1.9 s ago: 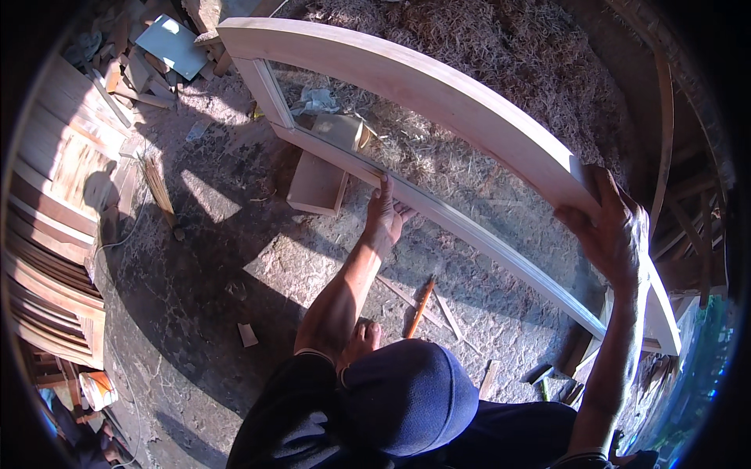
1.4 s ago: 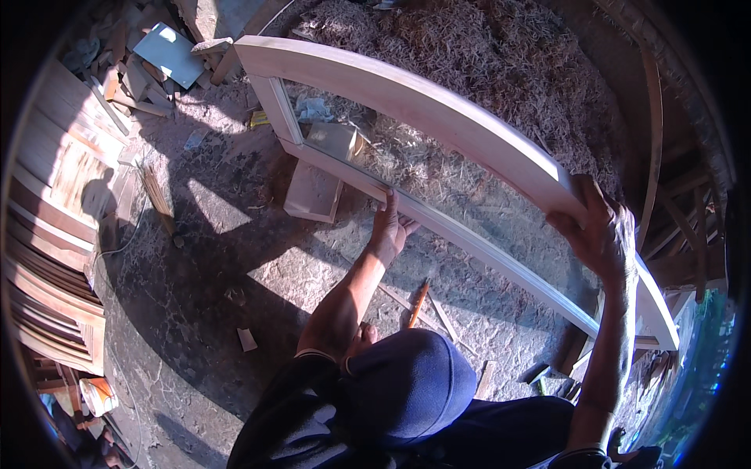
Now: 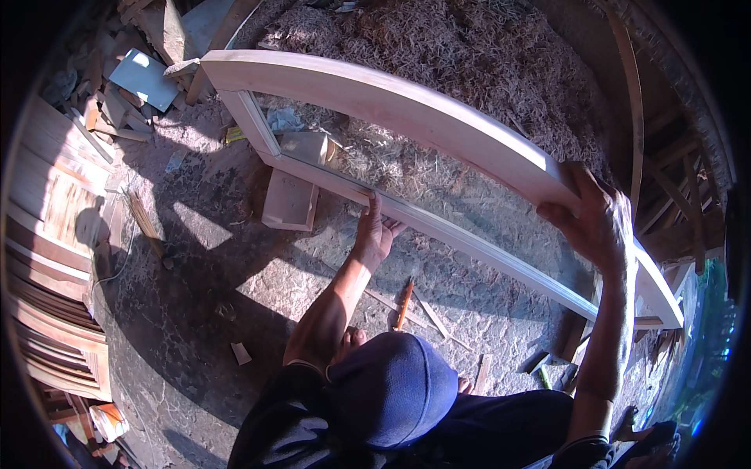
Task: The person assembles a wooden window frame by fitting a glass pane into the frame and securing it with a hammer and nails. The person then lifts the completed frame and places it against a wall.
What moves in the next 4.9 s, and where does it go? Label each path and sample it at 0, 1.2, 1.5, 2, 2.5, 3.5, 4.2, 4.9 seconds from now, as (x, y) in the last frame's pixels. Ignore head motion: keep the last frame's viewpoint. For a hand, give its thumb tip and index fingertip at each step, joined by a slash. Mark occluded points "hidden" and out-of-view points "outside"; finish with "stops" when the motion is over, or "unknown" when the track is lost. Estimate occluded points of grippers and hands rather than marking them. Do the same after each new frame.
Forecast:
wooden window frame with glass pane: (434, 185) (523, 237) (494, 210) (421, 163) (339, 137) (364, 148) (378, 159) (380, 149)
hammer with green handle: (542, 373) (547, 371) (538, 367) (482, 47) (249, 4) (191, 68) (250, 129) (252, 126)
left hand: (373, 193)/(383, 195) (394, 69)/(363, 59) (448, 106)/(426, 85) (407, 65)/(387, 75) (411, 68)/(393, 91) (434, 73)/(418, 75) (462, 70)/(458, 42) (466, 70)/(465, 41)
right hand: (541, 209)/(562, 170) (553, 369)/(560, 353) (535, 380)/(539, 373) (560, 129)/(544, 79) (286, 10)/outside (231, 51)/(203, 62) (235, 110)/(234, 112) (227, 111)/(224, 115)

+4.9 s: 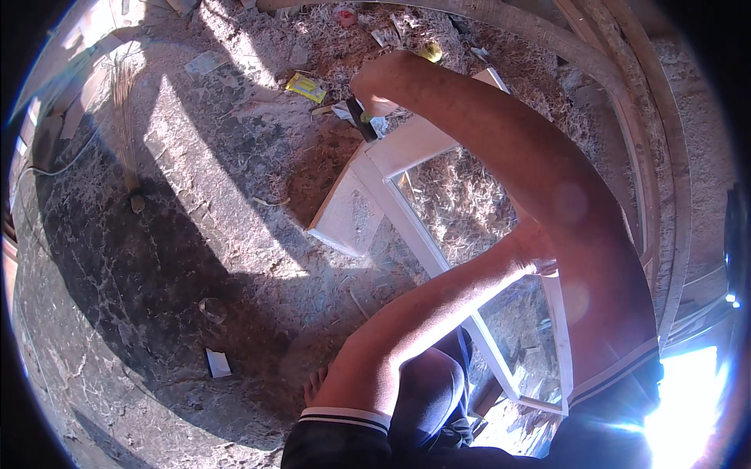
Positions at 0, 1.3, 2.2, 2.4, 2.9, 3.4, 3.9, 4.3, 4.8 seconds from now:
wooden window frame with glass pane: (475, 234) (491, 229) (527, 338) (534, 346) (537, 375) (526, 356) stops
hammer with green handle: (367, 114) (540, 101) (654, 283) (605, 360) (522, 412) (536, 419) (531, 411) (570, 420) (582, 415)
left hand: (582, 249)/(592, 229) (574, 256)/(555, 251) (526, 213)/(514, 174) (533, 241)/(528, 188) (553, 355)/(562, 344) (549, 339)/(561, 324) stops
right hand: (357, 74)/(340, 69) (550, 125)/(545, 90) (616, 309)/(640, 277) (581, 376)/(610, 360) (508, 420)/(525, 415) (529, 425)/(534, 419) (523, 415)/(531, 407) (557, 424)/(567, 420) (570, 421)/(588, 412)

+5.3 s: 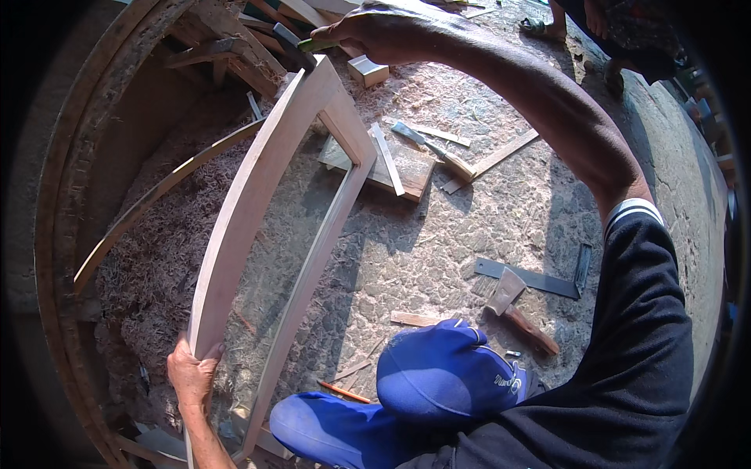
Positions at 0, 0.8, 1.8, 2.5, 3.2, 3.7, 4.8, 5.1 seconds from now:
wooden window frame with glass pane: (272, 264) (261, 260) (223, 422) (229, 449) (228, 442) (223, 444) (228, 432) (227, 428)
hammer with green handle: (312, 45) (393, 268) (166, 405) outside outside outside outside outside
left hand: (219, 347)/(200, 339) (206, 331)/(190, 319) (204, 415)/(194, 420) (179, 432)/(193, 432) (179, 426)/(194, 431) (182, 428)/(194, 432) (179, 421)/(172, 423) (180, 414)/(171, 417)
right hand: (337, 48)/(297, 41) (403, 280)/(396, 261) (181, 409)/(155, 408) (173, 465)/outside (173, 458)/(173, 465) (167, 464)/outside outside outside

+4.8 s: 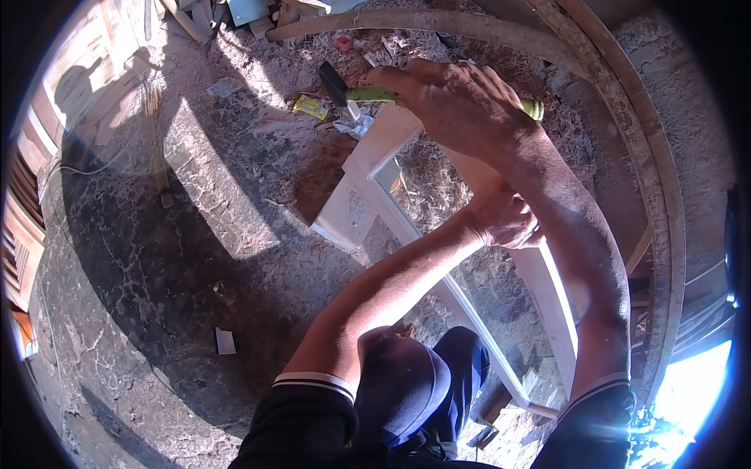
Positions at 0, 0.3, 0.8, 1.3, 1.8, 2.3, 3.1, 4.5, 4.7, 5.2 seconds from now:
wooden window frame with glass pane: (469, 246) (447, 215) (442, 228) (490, 260) (508, 304) (509, 327) outside hidden hidden hidden
hammer with green handle: (370, 94) (349, 114) (307, 114) (269, 268) (269, 268) (269, 268) (269, 268) hidden hidden hidden
left hand: (544, 229)/(543, 205) (545, 236)/(547, 211) (545, 237)/(539, 215) (541, 224)/(521, 216) (525, 194)/(505, 180) (511, 254)/(520, 220) (671, 437)/(675, 412) unknown
right hand: (412, 92)/(389, 78) (361, 99)/(352, 96) (326, 133)/(324, 128) (247, 237)/(233, 221) (480, 321)/(476, 311) (474, 357)/(475, 338) outside/(532, 459) unknown

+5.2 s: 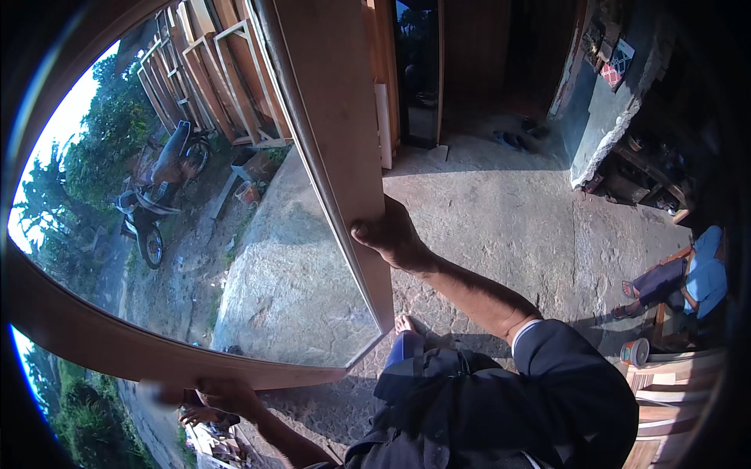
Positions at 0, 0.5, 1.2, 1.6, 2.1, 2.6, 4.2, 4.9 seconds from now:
wooden window frame with glass pane: (217, 223) (319, 64) (323, 57) (315, 63) (320, 62) (334, 62) stops
left hand: (218, 369)/(216, 366) (211, 77)/(220, 84) (262, 58)/(272, 61) (270, 64)/(279, 68) (279, 64)/(291, 67) (297, 61)/(306, 70) (343, 143)/(343, 150) (409, 125)/(409, 125)
right hand: (351, 229)/(344, 200) (385, 79)/(390, 75) (355, 75)/(357, 72) (342, 79)/(347, 77) (347, 76)/(352, 75) (361, 76)/(368, 76) (417, 190)/(421, 194) (446, 240)/(443, 245)

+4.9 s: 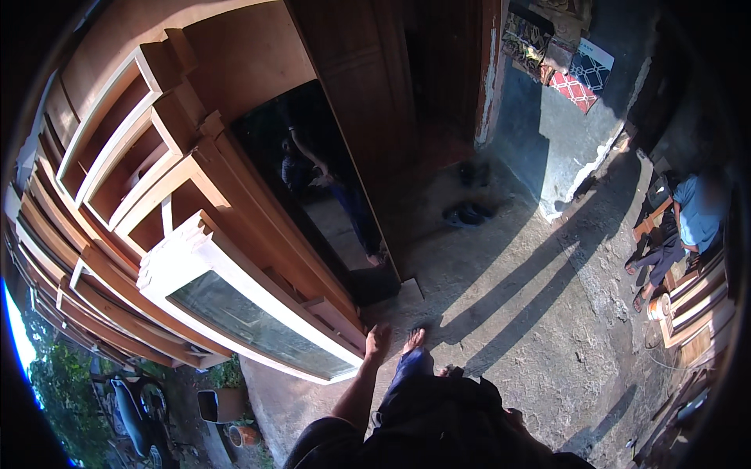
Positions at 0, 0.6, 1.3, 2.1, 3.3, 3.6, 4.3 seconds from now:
left hand: (390, 329)/(384, 321) (293, 158)/(264, 167) (294, 158)/(259, 173) (368, 182)/(371, 164) (316, 129)/(298, 107) (309, 118)/(291, 97) (303, 120)/(288, 101)
right hand: (503, 410)/(502, 415) (488, 363)/(486, 369) (471, 366)/(471, 372) (454, 360)/(455, 364) (482, 348)/(484, 350) (497, 315)/(503, 318) (464, 257)/(466, 259)

